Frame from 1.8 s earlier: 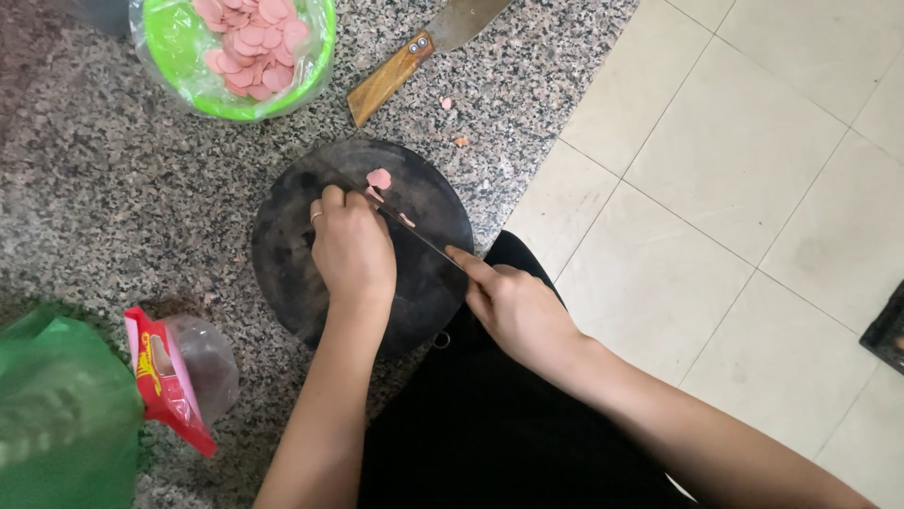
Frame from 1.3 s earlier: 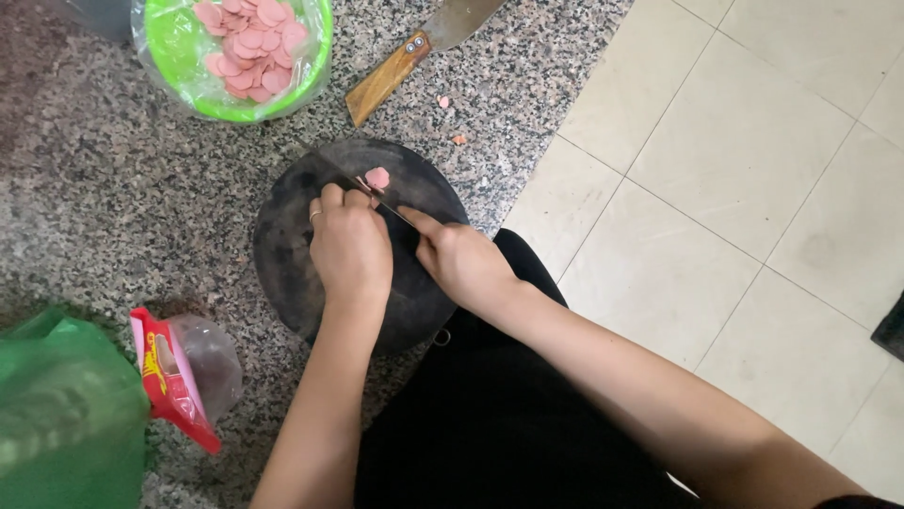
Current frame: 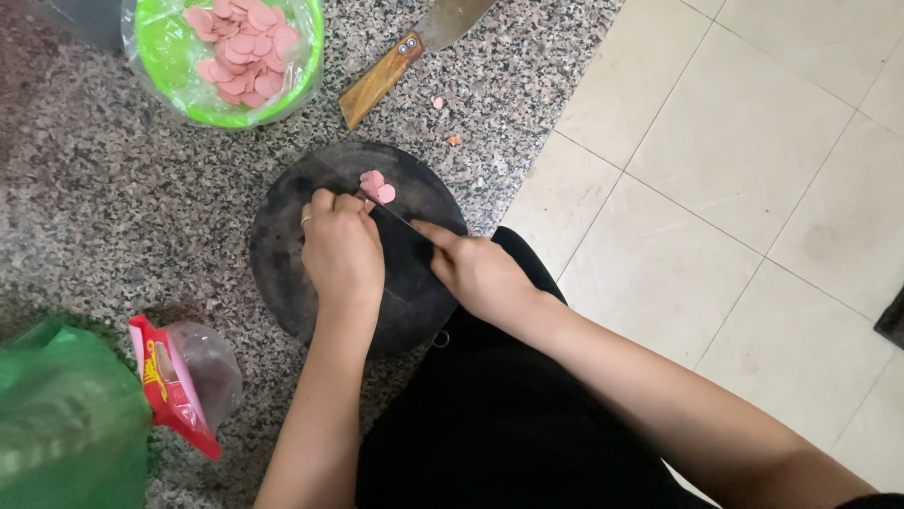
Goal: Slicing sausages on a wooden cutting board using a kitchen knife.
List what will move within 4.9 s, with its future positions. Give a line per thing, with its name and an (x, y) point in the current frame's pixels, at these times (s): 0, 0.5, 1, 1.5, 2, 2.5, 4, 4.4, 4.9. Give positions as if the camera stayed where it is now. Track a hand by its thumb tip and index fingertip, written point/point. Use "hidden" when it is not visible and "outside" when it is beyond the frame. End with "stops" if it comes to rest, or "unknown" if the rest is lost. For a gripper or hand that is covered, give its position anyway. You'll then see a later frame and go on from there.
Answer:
long dark-bladed knife with wooden handle: (400, 219) (418, 242) (385, 219) (417, 244) (388, 217) (419, 244) (417, 243) (392, 227) (410, 238)
right hand: (441, 259)/(419, 224) (468, 286)/(444, 254) (423, 254)/(400, 219) (467, 289)/(446, 258) (423, 252)/(401, 220) (469, 288)/(444, 256) (465, 285)/(443, 253) (430, 258)/(408, 230) (456, 278)/(433, 248)

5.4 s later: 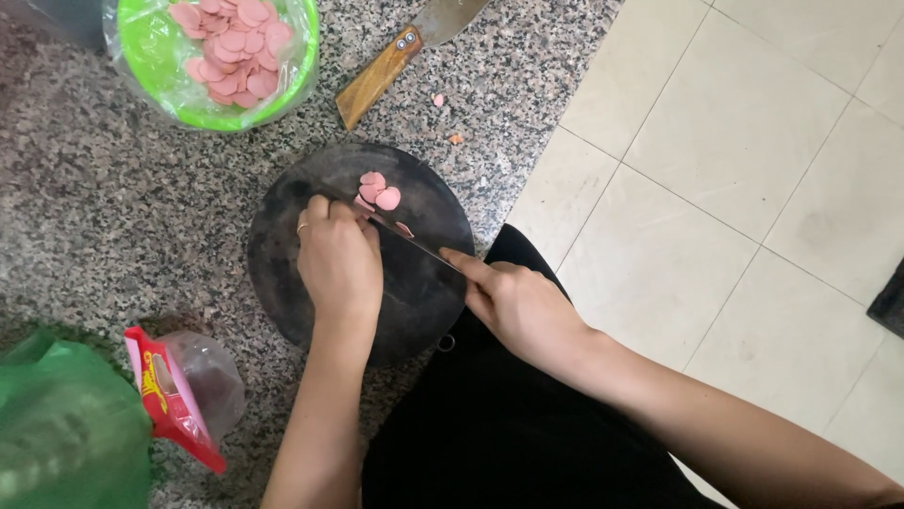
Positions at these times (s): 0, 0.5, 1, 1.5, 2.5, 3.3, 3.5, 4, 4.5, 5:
long dark-bladed knife with wooden handle: (421, 246) (395, 231) (409, 239) (402, 237) (415, 246) (408, 225) (430, 222) (424, 243) (442, 220) (419, 239)
pink sausage: (362, 213) (362, 213) (364, 215) (362, 215) (358, 215) (359, 215) (360, 216) (337, 237) (337, 237) (346, 233)
left hand: (365, 230)/(355, 230) (366, 234)/(357, 233) (366, 228)/(360, 229) (365, 229)/(355, 232) (366, 235)/(355, 234) (358, 226)/(357, 230) (362, 223)/(361, 227) (384, 242)/(383, 240) (274, 271)/(263, 289) (367, 247)/(329, 218)
right hand: (474, 288)/(449, 258) (437, 265)/(413, 233) (456, 278)/(431, 247) (447, 274)/(424, 244) (465, 286)/(440, 254) (441, 269)/(422, 238) (458, 255)/(437, 243) (462, 277)/(439, 271) (473, 258)/(453, 253) (460, 281)/(439, 261)

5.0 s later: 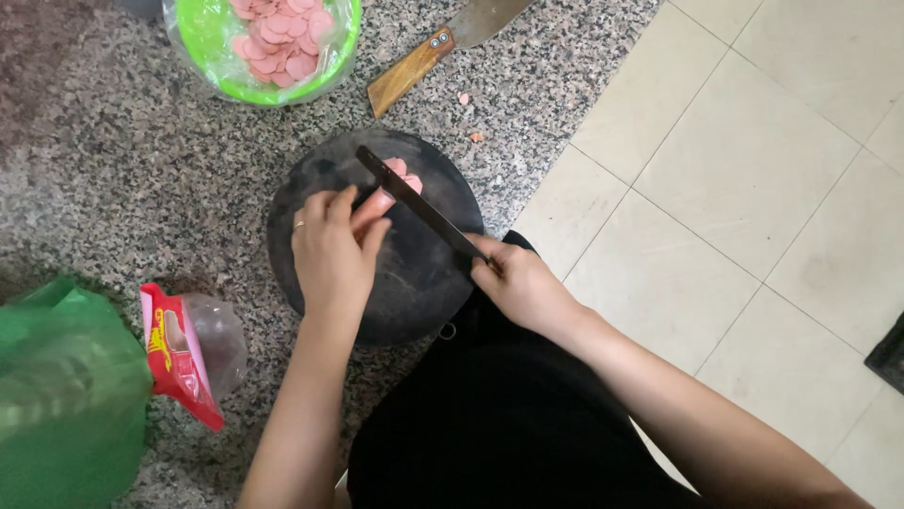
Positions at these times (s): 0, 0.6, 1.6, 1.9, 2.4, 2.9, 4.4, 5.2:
long dark-bladed knife with wooden handle: (438, 223) (424, 223) (429, 228) (421, 221) (396, 200) (430, 232) (408, 214) (425, 228)
pink sausage: (369, 211) (378, 197) stops
left hand: (387, 227)/(355, 194) (376, 210)/(376, 202) (383, 201)/(380, 214) (381, 208)/(380, 210) (378, 202)/(376, 210) (382, 210)/(377, 214) (379, 213)/(373, 215) (385, 222)/(374, 215)
right hand: (472, 267)/(454, 247) (461, 265)/(442, 237) (473, 268)/(451, 237) (460, 261)/(439, 228) (428, 240)/(410, 205) (476, 279)/(454, 245) (444, 249)/(424, 221) (469, 269)/(448, 238)

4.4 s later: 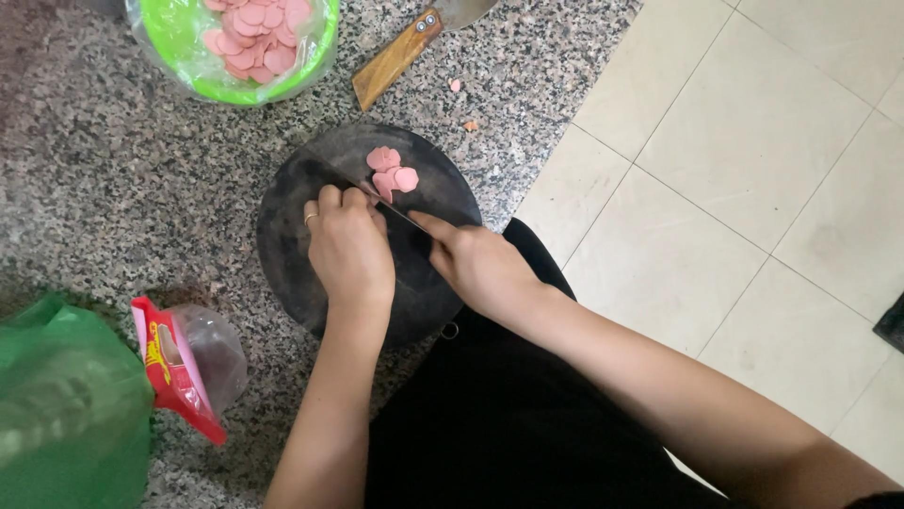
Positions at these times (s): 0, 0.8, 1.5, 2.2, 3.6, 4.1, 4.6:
long dark-bladed knife with wooden handle: (400, 215) (418, 229) (420, 231) (385, 205) (428, 213) (419, 238) (415, 234)
left hand: (371, 215)/(364, 217) (377, 223)/(365, 217) (375, 218)/(367, 219) (372, 217)/(365, 219) (351, 215)/(358, 214) (371, 221)/(370, 225) (366, 221)/(366, 226)
right hand: (439, 250)/(417, 221) (465, 270)/(443, 238) (467, 272)/(443, 241) (418, 238)/(398, 211) (467, 258)/(444, 227) (469, 279)/(446, 246) (465, 273)/(443, 244)

